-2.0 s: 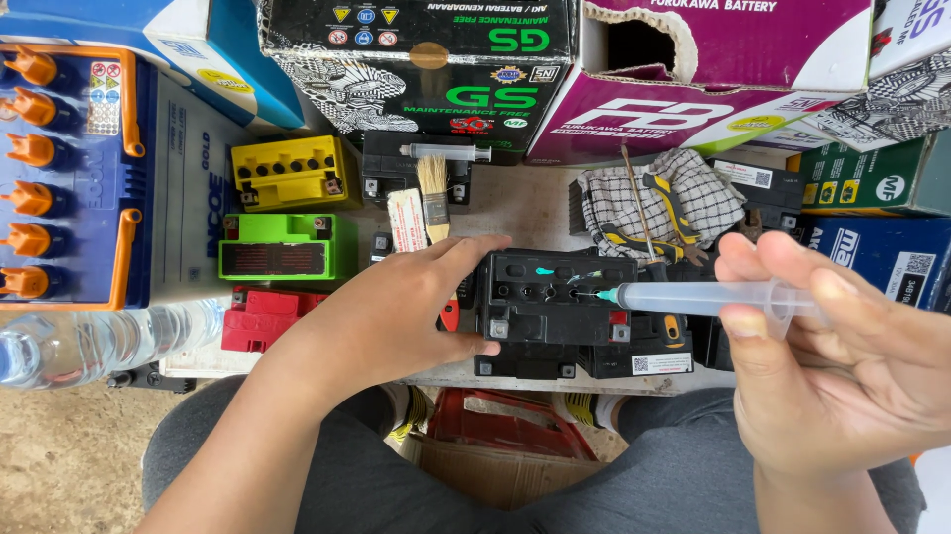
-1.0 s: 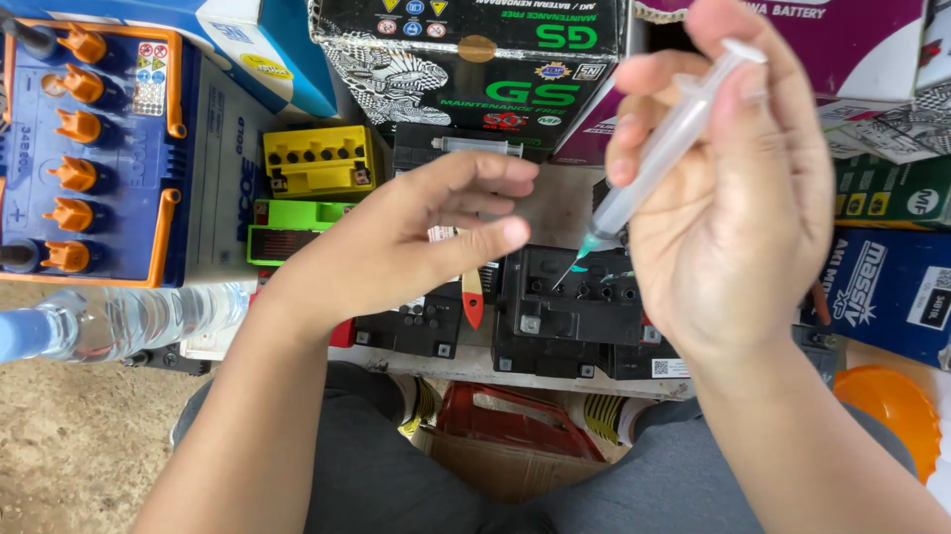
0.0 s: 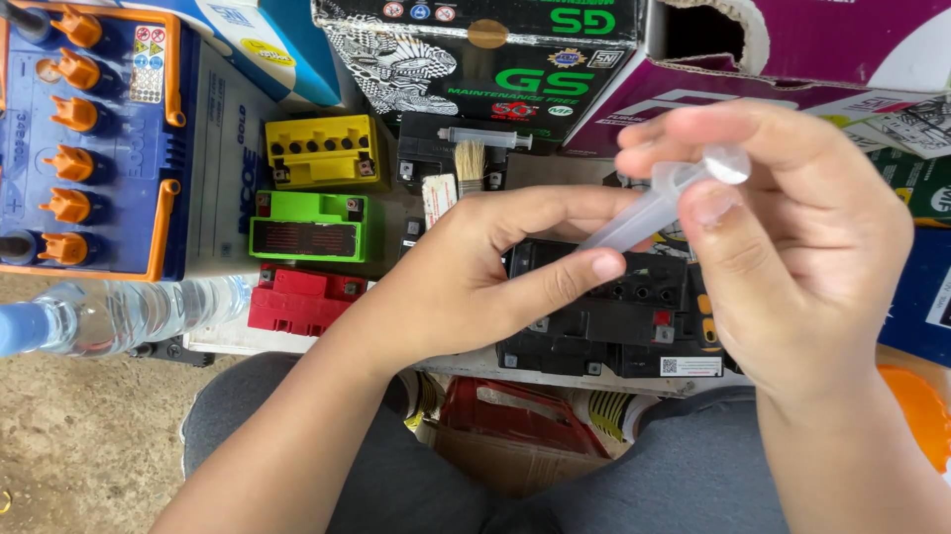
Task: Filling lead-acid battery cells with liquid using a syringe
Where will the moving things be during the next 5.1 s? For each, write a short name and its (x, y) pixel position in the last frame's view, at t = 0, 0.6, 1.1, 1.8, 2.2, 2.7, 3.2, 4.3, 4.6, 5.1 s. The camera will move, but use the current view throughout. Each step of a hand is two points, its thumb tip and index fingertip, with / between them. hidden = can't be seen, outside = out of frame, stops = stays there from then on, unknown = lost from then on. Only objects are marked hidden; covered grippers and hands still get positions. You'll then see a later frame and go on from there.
large clear syringe with green needle hub: (642, 217) (627, 228) (628, 222) (667, 232) (747, 227) (704, 222) (687, 221) (695, 220) (708, 215) (763, 221)
left hand: (616, 268)/(649, 204) (603, 270)/(636, 214) (608, 273)/(635, 213) (624, 286)/(657, 225) (694, 287)/(743, 203) (656, 275)/(694, 204) (648, 275)/(684, 216) (647, 275)/(683, 214) (656, 276)/(695, 207) (699, 280)/(744, 199)
right hand: (698, 182)/(691, 127) (672, 203)/(635, 162) (686, 187)/(642, 151) (754, 199)/(696, 164) (893, 186)/(820, 137) (807, 174)/(747, 143) (778, 178)/(720, 147) (802, 169)/(746, 137) (836, 162)/(768, 138) (945, 164)/(855, 125)

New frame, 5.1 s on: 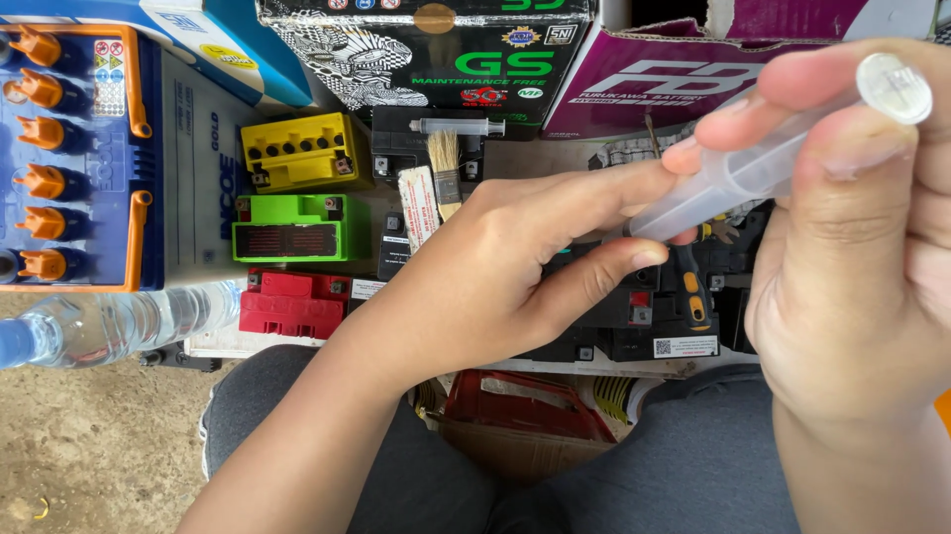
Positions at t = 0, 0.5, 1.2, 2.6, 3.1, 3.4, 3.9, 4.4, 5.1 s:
large clear syringe with green needle hub: (706, 193) (665, 193) (660, 186) (724, 178) (720, 176) (721, 172) (731, 160) stops
left hand: (650, 260)/(685, 171) (630, 256)/(662, 180) (625, 253)/(658, 188) (671, 247)/(720, 174) (669, 249)/(707, 170) (666, 250)/(707, 164) (671, 238)/(715, 158) (669, 233)/(715, 156) (664, 233)/(712, 155)
right hand: (878, 118)/(798, 84) (776, 111)/(718, 93) (753, 102)/(706, 87) (916, 77)/(822, 44) (914, 63)/(823, 31) (915, 57)/(823, 30) (946, 34)/(854, 19) (938, 32)/(855, 12) (950, 41)/(851, 14)

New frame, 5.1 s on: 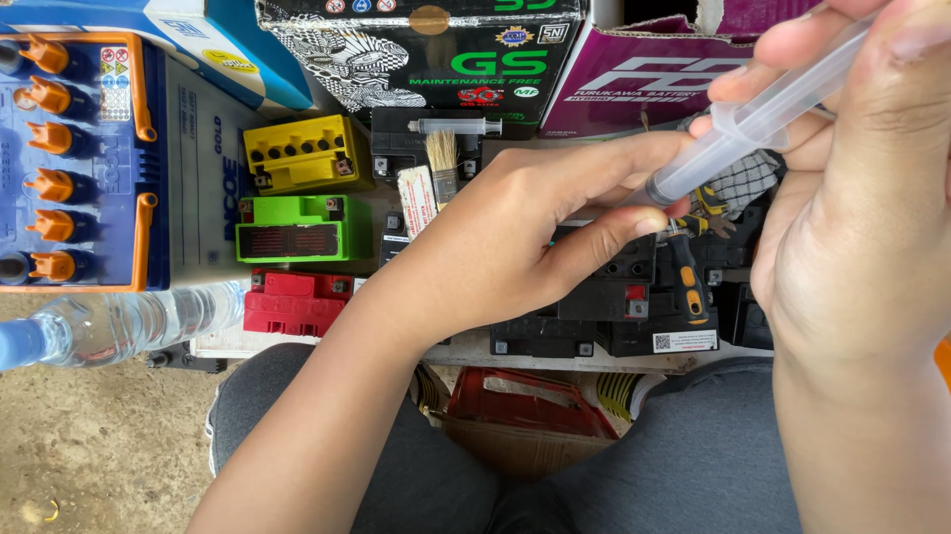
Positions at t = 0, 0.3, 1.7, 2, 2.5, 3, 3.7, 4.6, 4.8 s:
large clear syringe with green needle hub: (716, 150) (716, 150) (731, 152) (740, 157) (758, 160) (760, 160) (747, 165) (764, 172) (763, 174)
left hand: (657, 223)/(702, 145) (659, 224)/(704, 146) (666, 225)/(712, 156) (676, 230)/(721, 155) (685, 233)/(737, 157) (690, 234)/(736, 154) (667, 242)/(707, 164) (681, 247)/(727, 174) (681, 249)/(733, 174)
right hand: (924, 27)/(835, 4) (924, 31)/(834, 7) outside/(837, 32) outside/(848, 36) outside/(840, 52) outside/(839, 53) outside outside outside

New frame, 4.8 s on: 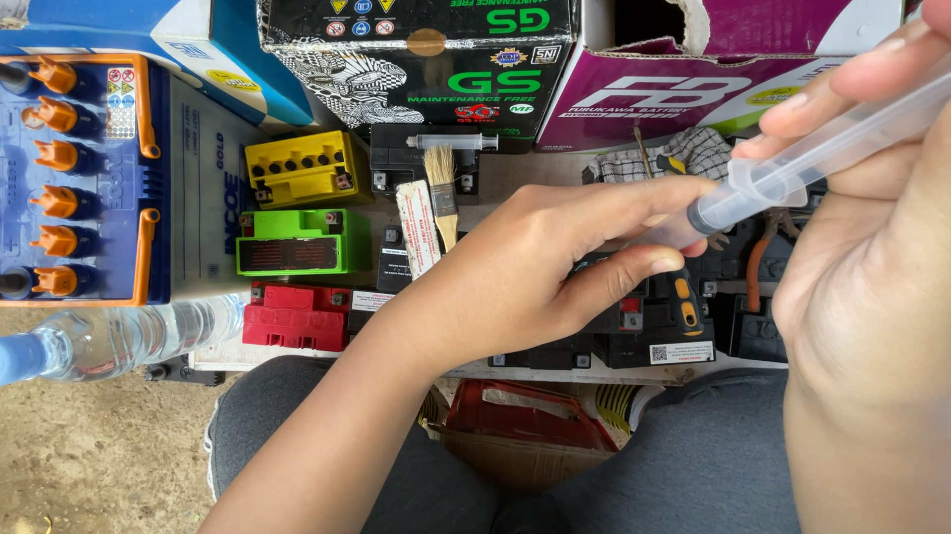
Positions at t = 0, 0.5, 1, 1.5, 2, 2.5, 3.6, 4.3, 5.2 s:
large clear syringe with green needle hub: (746, 191) (722, 199) (718, 194) (714, 183) (778, 196) (773, 204) (736, 219) (751, 228) (750, 226)
left hand: (669, 264)/(717, 191) (652, 269)/(692, 193) (647, 264)/(689, 193) (649, 251)/(698, 210) (484, 202)/(547, 168) (446, 251)/(530, 205) (443, 261)/(529, 213) stops
right hand: outside/(905, 18) outside/(891, 19) outside/(892, 16) (698, 201)/(799, 2) (807, 169)/(802, 114) (810, 169)/(765, 169) (747, 203)/(721, 197) (779, 206)/(747, 195) (775, 209)/(743, 194)

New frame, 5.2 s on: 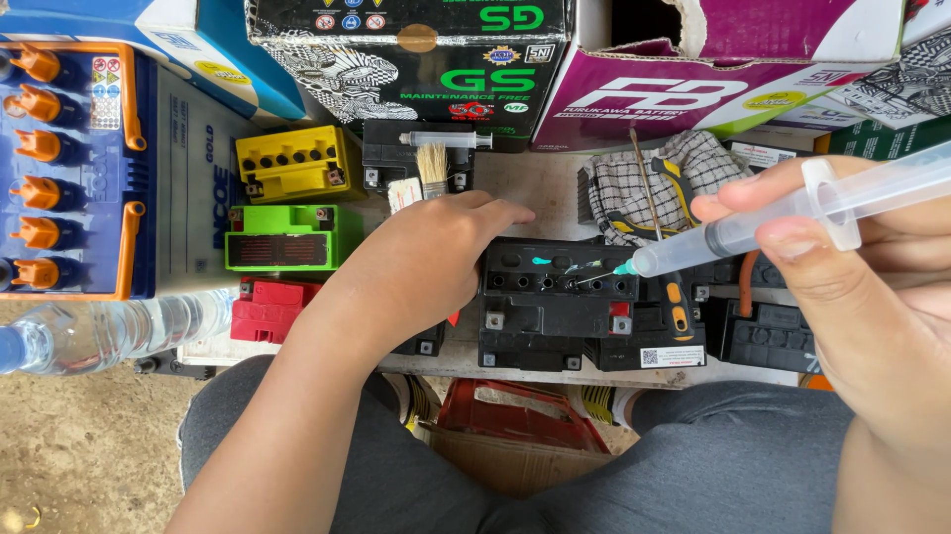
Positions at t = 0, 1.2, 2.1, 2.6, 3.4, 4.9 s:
large clear syringe with green needle hub: (746, 231) (763, 230) (765, 225) (712, 225) (667, 221) (654, 223)
left hand: (437, 259)/(526, 214) (437, 261)/(526, 215) (437, 260)/(523, 215) (446, 247)/(528, 207) (639, 277)/(672, 250) (634, 277)/(657, 216)
right hand: (771, 215)/(739, 198) (791, 206)/(758, 196) (817, 203)/(771, 186) (739, 202)/(710, 188) (693, 224)/(688, 112) (773, 142)/(692, 120)

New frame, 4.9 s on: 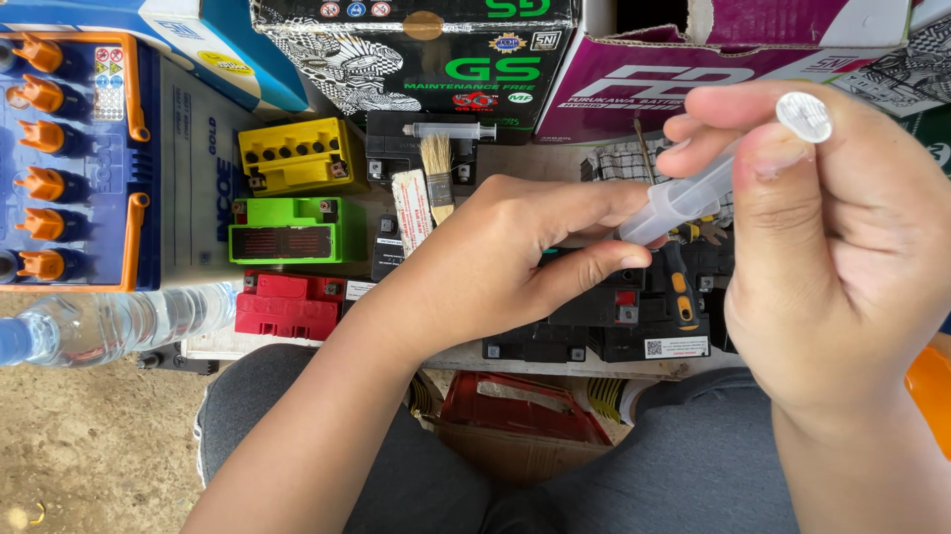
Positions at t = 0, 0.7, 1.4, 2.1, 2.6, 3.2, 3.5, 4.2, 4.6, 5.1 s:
large clear syringe with green needle hub: (661, 212) (672, 212) (679, 215) (675, 218) (781, 197) (820, 220) (823, 227) (645, 290) (516, 312) (428, 359)
black battery with open cells and teal mark: (585, 304) (585, 304) (585, 304) (585, 304) (585, 304) (567, 288) (565, 285) (517, 295) stops
left hand: (641, 267)/(664, 205) (639, 271)/(660, 204) (646, 271)/(672, 208) (642, 262)/(676, 212) (576, 350)/(568, 137) (528, 346)/(536, 238) (528, 343)/(533, 236) (375, 424)/(325, 346) (344, 438)/(338, 412) (354, 465)/(369, 399)
right hand: (783, 127)/(700, 107) (824, 129)/(746, 95) (864, 129)/(775, 91) (783, 154)/(761, 71) (863, 169)/(912, 56) (896, 190)/(861, 182) (914, 205)/(893, 189) (704, 305)/(706, 260) (533, 326)/(760, 337) (418, 384)/(677, 383)

